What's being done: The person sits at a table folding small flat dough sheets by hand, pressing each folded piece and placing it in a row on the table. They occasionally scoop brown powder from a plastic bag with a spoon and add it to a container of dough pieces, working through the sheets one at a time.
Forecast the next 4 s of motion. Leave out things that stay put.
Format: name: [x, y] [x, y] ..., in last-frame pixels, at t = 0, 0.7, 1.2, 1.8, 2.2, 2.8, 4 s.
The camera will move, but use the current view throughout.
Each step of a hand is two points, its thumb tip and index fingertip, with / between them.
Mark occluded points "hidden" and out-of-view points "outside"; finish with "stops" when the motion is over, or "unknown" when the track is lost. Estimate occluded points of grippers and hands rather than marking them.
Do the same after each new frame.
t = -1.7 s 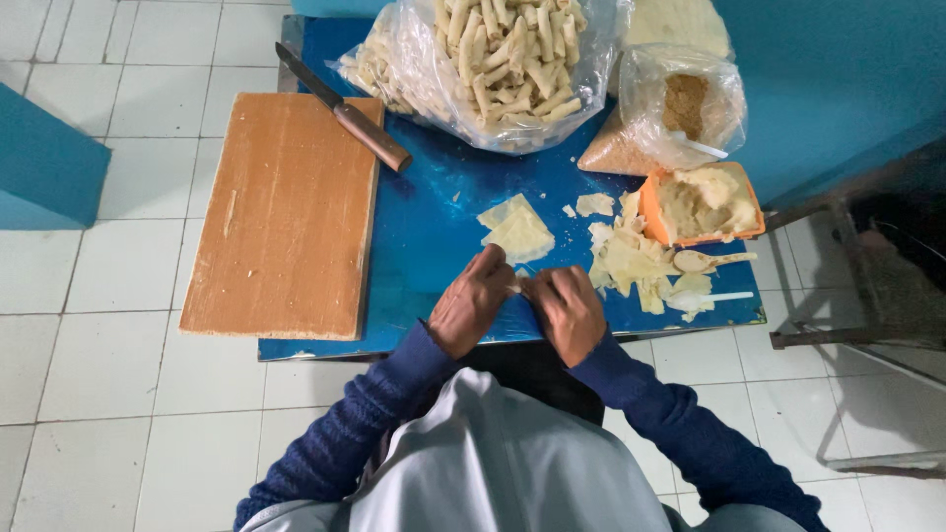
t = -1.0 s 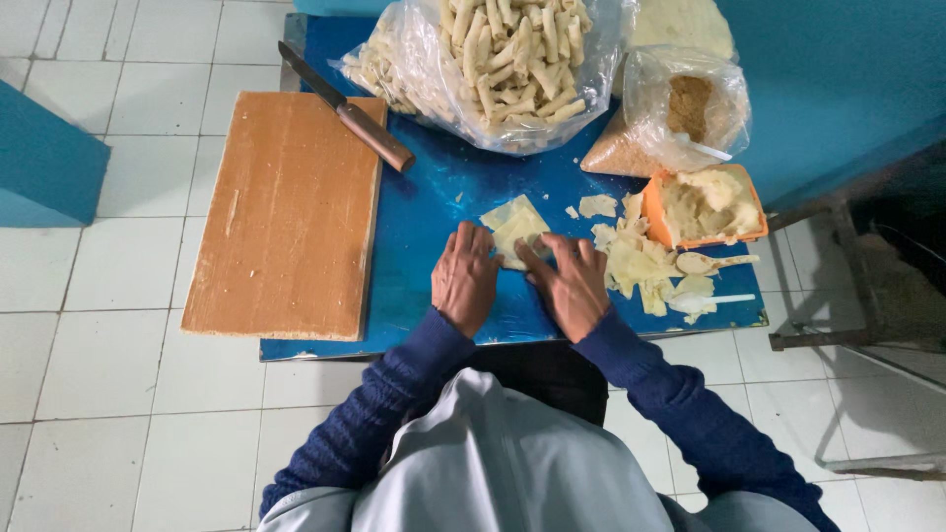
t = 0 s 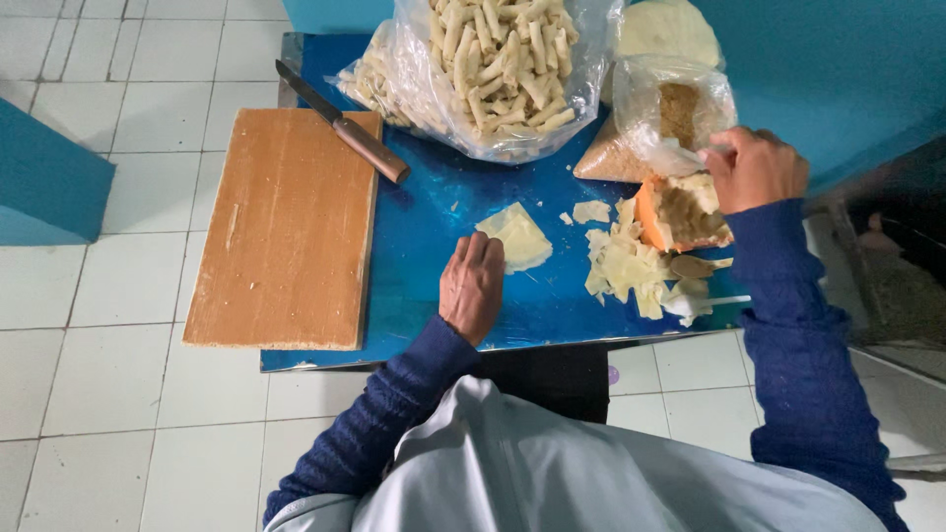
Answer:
white plastic spoon: [692, 154] [700, 154] [676, 153] [704, 141] [626, 192] [541, 245] [546, 248]
left hand: [496, 263]/[495, 258] [496, 265]/[502, 249] [498, 268]/[501, 248] [494, 266]/[494, 244] [498, 269]/[489, 237] [501, 262]/[491, 229] [510, 265]/[505, 234]
right hand: [708, 148]/[715, 141] [700, 152]/[706, 154] [692, 149]/[694, 144] [744, 154]/[740, 142] [664, 201]/[660, 194] [576, 237]/[571, 235] [557, 252]/[553, 241]

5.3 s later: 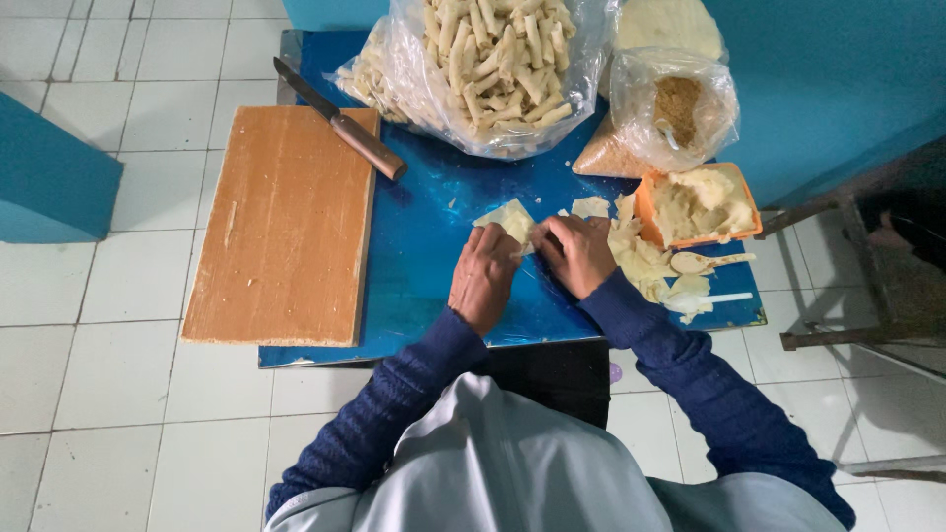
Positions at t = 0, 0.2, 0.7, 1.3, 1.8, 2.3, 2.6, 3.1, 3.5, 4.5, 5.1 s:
white plastic spoon: [670, 139] [670, 139] [670, 139] [670, 139] [670, 139] hidden hidden hidden hidden [683, 143] [706, 134]
thin dough sheet: [513, 231] [518, 235] [519, 241] [521, 240] [516, 238] [514, 223] [514, 217] [574, 85] outside stops
thin dough sheet: hidden hidden hidden hidden hidden hidden hidden [523, 228] [506, 237] [524, 257] [501, 282]
left hand: [519, 263]/[520, 248] [512, 242]/[515, 241] [520, 256]/[520, 241] [524, 232]/[516, 232] [500, 240]/[507, 232] [502, 253]/[508, 240] [506, 251]/[511, 245] [502, 242]/[507, 232] [501, 225]/[479, 200] [510, 238]/[500, 230] [474, 292]/[466, 256]
right hand: [532, 236]/[535, 235] [526, 233]/[530, 230] [530, 252]/[524, 244] [521, 240]/[519, 232] [531, 245]/[523, 234] [532, 216]/[505, 184] [512, 217]/[497, 167] [573, 100]/[575, 47] [701, 75]/[688, 73] [706, 136]/[703, 134] [749, 157]/[741, 148]

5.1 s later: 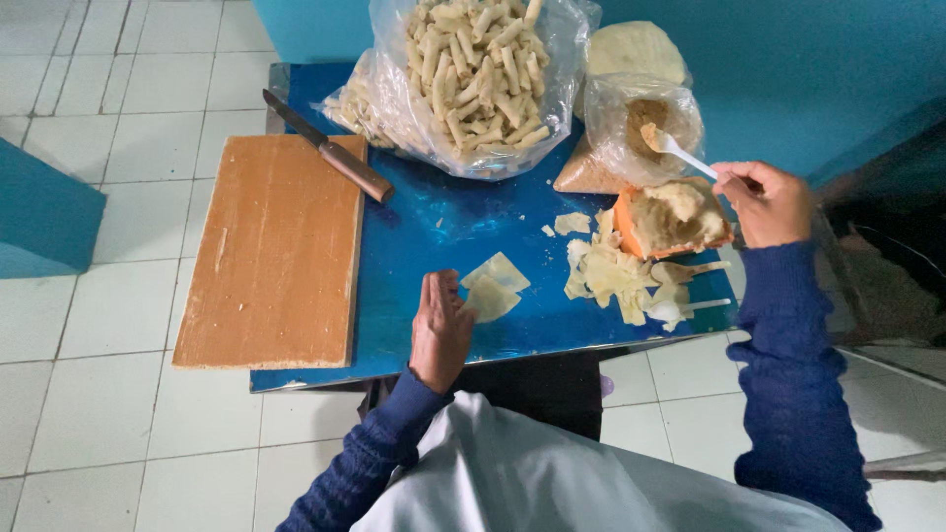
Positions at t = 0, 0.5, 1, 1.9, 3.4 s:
white plastic spoon: [677, 151] [523, 295] [518, 305] [663, 154] [663, 154]
left hand: [464, 310]/[454, 275] [463, 322]/[444, 290] [473, 311]/[455, 287] [483, 330]/[478, 302] [476, 310]/[483, 304]
right hand: [719, 171]/[711, 163] [570, 298]/[561, 291] [570, 307]/[552, 293] [609, 230]/[608, 219] [501, 302]/[498, 296]

